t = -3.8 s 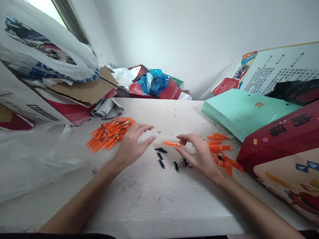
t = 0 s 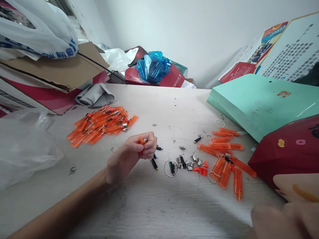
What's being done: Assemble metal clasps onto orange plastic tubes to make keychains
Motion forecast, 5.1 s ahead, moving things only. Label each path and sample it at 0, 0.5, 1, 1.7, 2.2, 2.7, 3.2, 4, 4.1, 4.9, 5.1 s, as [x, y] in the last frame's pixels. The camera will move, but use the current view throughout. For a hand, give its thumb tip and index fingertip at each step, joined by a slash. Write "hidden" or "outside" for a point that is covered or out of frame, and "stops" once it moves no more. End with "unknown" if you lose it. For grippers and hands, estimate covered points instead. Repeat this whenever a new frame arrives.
translucent orange tube: [144, 141] [143, 142] [140, 142] [149, 153] [150, 152] [151, 152] [156, 154] [163, 161] stops
small black cylindrical insert: [198, 139] [198, 139] [198, 139] [196, 139] [195, 140] [191, 141] [182, 157] [171, 165] [171, 165] [168, 163] [167, 163]
left hand: [147, 148]/[142, 151] [149, 150]/[141, 151] [146, 148]/[144, 147] [156, 153]/[155, 157] [158, 154]/[156, 156] [159, 154]/[157, 155] [163, 155]/[162, 158] [165, 165]/[168, 166] [166, 165]/[167, 167] [167, 166]/[164, 171] [167, 167]/[163, 171]

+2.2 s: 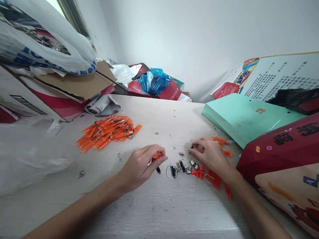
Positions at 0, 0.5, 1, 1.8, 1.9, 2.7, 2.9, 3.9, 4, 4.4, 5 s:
translucent orange tube: [157, 155] [157, 156] [162, 157] [168, 163] [167, 163] [167, 163] [167, 163] [167, 167] [167, 169] [167, 172] [166, 173]
small black cylindrical insert: [193, 147] [190, 148] [185, 158] [177, 163] [177, 164] [174, 163] [174, 163] [171, 167] [172, 167] [169, 170] [169, 171]
left hand: [164, 157]/[162, 159] [165, 157]/[163, 159] [168, 158]/[166, 161] [170, 166]/[172, 168] [171, 166]/[171, 168] [172, 167]/[169, 171] [172, 167]/[168, 172] [170, 173]/[163, 176] [172, 175]/[164, 176] [172, 178]/[164, 179] [170, 178]/[162, 180]
right hand: [191, 149]/[191, 147] [192, 151]/[191, 149] [183, 162]/[184, 159] [178, 170]/[175, 163] [178, 169]/[175, 164] [179, 167]/[173, 162] [178, 167]/[171, 163] [176, 170]/[175, 169] [177, 168]/[175, 169] [175, 174]/[171, 173] [175, 176]/[172, 175]

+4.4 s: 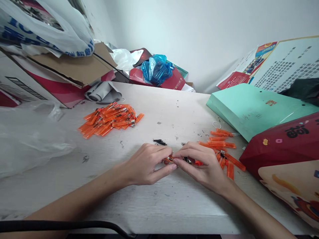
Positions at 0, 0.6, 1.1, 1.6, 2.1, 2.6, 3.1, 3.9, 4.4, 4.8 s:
translucent orange tube: [168, 160] [167, 161] [167, 164] [167, 164] [155, 150] [152, 146] [155, 144] [159, 142] [163, 142] [164, 141]
small black cylindrical insert: [171, 159] [171, 159] hidden hidden hidden hidden hidden [164, 140] hidden hidden
left hand: [173, 166]/[165, 167] [171, 166]/[163, 167] [168, 165]/[162, 169] [169, 165]/[162, 169] [164, 151]/[152, 158] [160, 144]/[149, 155] [164, 142]/[153, 151] [165, 144]/[161, 140] [165, 144]/[166, 141] [167, 145]/[171, 139]
right hand: [176, 162]/[173, 161] [176, 164]/[173, 163] [174, 166]/[173, 167] [174, 165]/[175, 168] [211, 130]/[211, 125] [202, 133]/[199, 131] [187, 146]/[184, 141] [184, 144]/[182, 146] [184, 147]/[182, 148] [184, 145]/[176, 144]

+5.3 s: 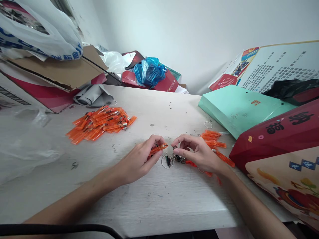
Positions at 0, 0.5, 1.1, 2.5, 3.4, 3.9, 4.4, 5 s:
translucent orange tube: [158, 149] [160, 153] [160, 153] [157, 144] [152, 145] [149, 146] [149, 144] [150, 148]
small metal clasp piece: [174, 147] [173, 149] [174, 148] [177, 145] [177, 149] [193, 135] stops
right hand: [174, 152]/[172, 149] [174, 154]/[174, 147] [174, 152]/[172, 149] [178, 145]/[184, 155] [177, 149]/[178, 153] [194, 134]/[197, 142] [198, 156]/[203, 156] [188, 161]/[191, 161]

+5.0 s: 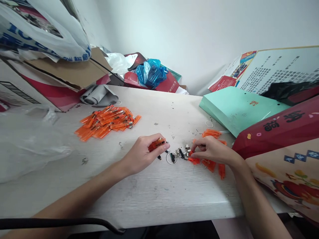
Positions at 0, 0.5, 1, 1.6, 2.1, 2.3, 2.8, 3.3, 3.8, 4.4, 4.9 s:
translucent orange tube: [157, 143] [153, 143] [146, 135] [149, 134] [145, 131] [145, 132] [155, 134] [154, 134] stops
small black cylindrical insert: [162, 141] [159, 140] [148, 134] [150, 131] [145, 128] [147, 130] hidden hidden hidden hidden hidden
small orange cap: [190, 159] [175, 141] [158, 134] [160, 134] [157, 134] [158, 136] [163, 128] [161, 131] [161, 131] [160, 131] [158, 133]
left hand: [168, 144]/[163, 151] [166, 141]/[164, 149] [159, 132]/[151, 142] [161, 134]/[152, 143] [158, 130]/[148, 139] [160, 132]/[149, 140] [155, 132]/[157, 143] [156, 135]/[158, 145] [156, 136]/[158, 145] [156, 135]/[157, 145] [153, 137]/[152, 148]
right hand: [192, 156]/[193, 157] [175, 145]/[176, 144] [157, 137]/[157, 136] [159, 137]/[156, 136] [157, 137]/[157, 135] [156, 139]/[155, 135] [160, 132]/[161, 131] [158, 134]/[158, 134] [159, 134]/[159, 133] [158, 134]/[158, 134] [155, 137]/[155, 140]

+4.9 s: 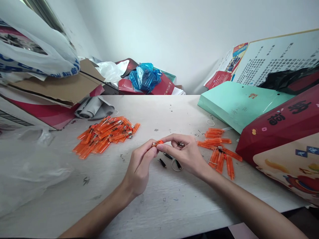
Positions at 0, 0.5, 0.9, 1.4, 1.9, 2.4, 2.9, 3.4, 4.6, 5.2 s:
translucent orange tube: [156, 145] [155, 147] [155, 147] [154, 147] [148, 157] [145, 149] [140, 149] [140, 152] [152, 158] [153, 153]
small orange cap: [160, 142] [160, 145] [159, 145] [159, 145] [152, 145] [144, 145] [138, 145] [137, 148] [153, 149] [159, 142]
left hand: [156, 146]/[156, 159] [154, 148]/[154, 160] [155, 148]/[152, 160] [155, 148]/[153, 160] [156, 143]/[149, 161] [148, 139]/[140, 160] [141, 140]/[134, 161] [140, 143]/[136, 164] [153, 148]/[154, 162] [159, 142]/[156, 156]
right hand: [158, 147]/[158, 149] [157, 150]/[156, 150] [157, 150]/[157, 151] [157, 149]/[156, 150] [174, 141]/[164, 145] [170, 130]/[168, 141] [173, 137]/[174, 145] [163, 141]/[163, 140] [166, 136]/[164, 133] [161, 142]/[159, 141]

